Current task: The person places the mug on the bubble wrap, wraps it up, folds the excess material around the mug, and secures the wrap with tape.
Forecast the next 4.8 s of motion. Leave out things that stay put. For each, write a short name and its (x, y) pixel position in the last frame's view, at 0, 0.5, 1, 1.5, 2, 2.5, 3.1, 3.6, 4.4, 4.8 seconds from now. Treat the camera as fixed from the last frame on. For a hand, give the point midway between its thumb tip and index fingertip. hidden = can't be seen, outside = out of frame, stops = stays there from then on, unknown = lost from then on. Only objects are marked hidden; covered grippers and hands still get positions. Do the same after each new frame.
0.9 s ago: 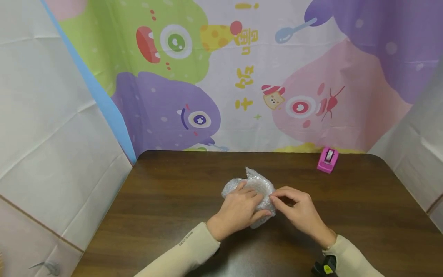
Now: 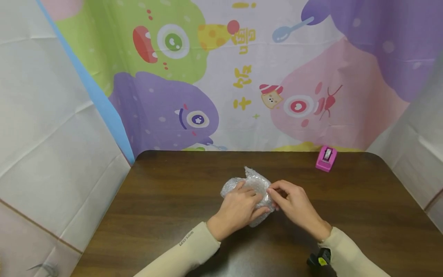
left hand: (259, 203) (258, 204) (259, 203) (258, 206) (258, 206) (260, 205) (259, 204) (260, 202) (257, 202) (245, 205)
right hand: (263, 189) (261, 189) (260, 189) (261, 191) (260, 186) (261, 186) (260, 187) (257, 180) (257, 180) (262, 191)

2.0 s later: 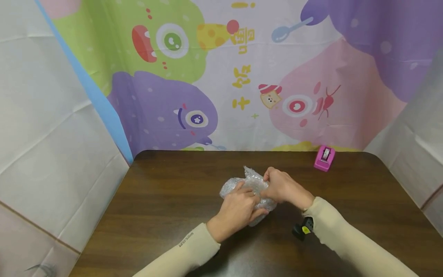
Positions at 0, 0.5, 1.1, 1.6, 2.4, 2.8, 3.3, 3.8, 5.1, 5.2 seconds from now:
left hand: (257, 206) (259, 204) (258, 204) (259, 201) (256, 202) (244, 204) (235, 200) (259, 205) (238, 201) (239, 202)
right hand: (259, 186) (260, 186) (259, 187) (256, 179) (256, 180) (261, 190) (261, 198) (251, 176) (256, 187) (256, 186)

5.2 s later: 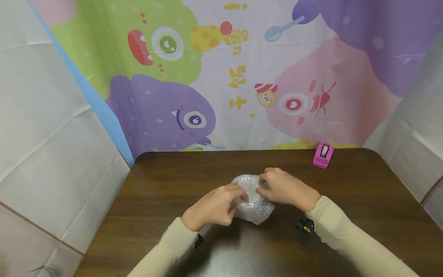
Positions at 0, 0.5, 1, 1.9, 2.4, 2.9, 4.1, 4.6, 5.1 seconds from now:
left hand: (238, 201) (253, 202) (251, 203) (239, 199) (247, 204) (250, 202) stops
right hand: (254, 185) (246, 173) (247, 178) (257, 185) (259, 194) (258, 193) (260, 192) (271, 190) (287, 175)

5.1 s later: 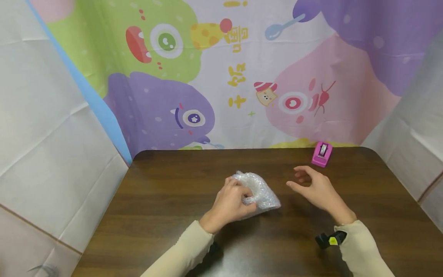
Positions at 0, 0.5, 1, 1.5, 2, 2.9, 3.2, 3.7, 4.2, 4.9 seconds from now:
right hand: (286, 174) (299, 159) (311, 147) (318, 149) (309, 151) (309, 156) (313, 156) (316, 154) stops

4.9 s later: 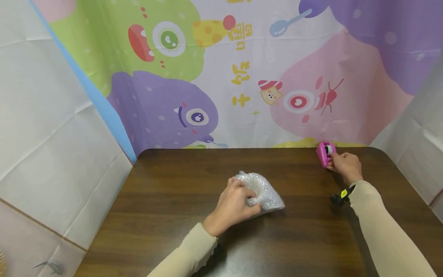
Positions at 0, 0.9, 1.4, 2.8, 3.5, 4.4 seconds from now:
right hand: (324, 156) (326, 160) (330, 165) (325, 156) stops

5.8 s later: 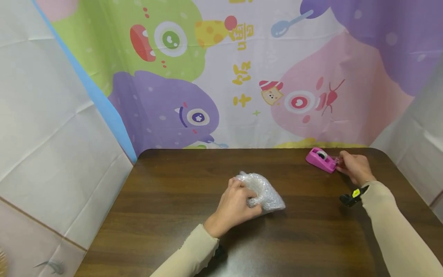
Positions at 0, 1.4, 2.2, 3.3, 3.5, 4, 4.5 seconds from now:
right hand: (329, 156) (337, 155) (335, 162) (337, 168) (337, 168) (339, 168) (343, 167)

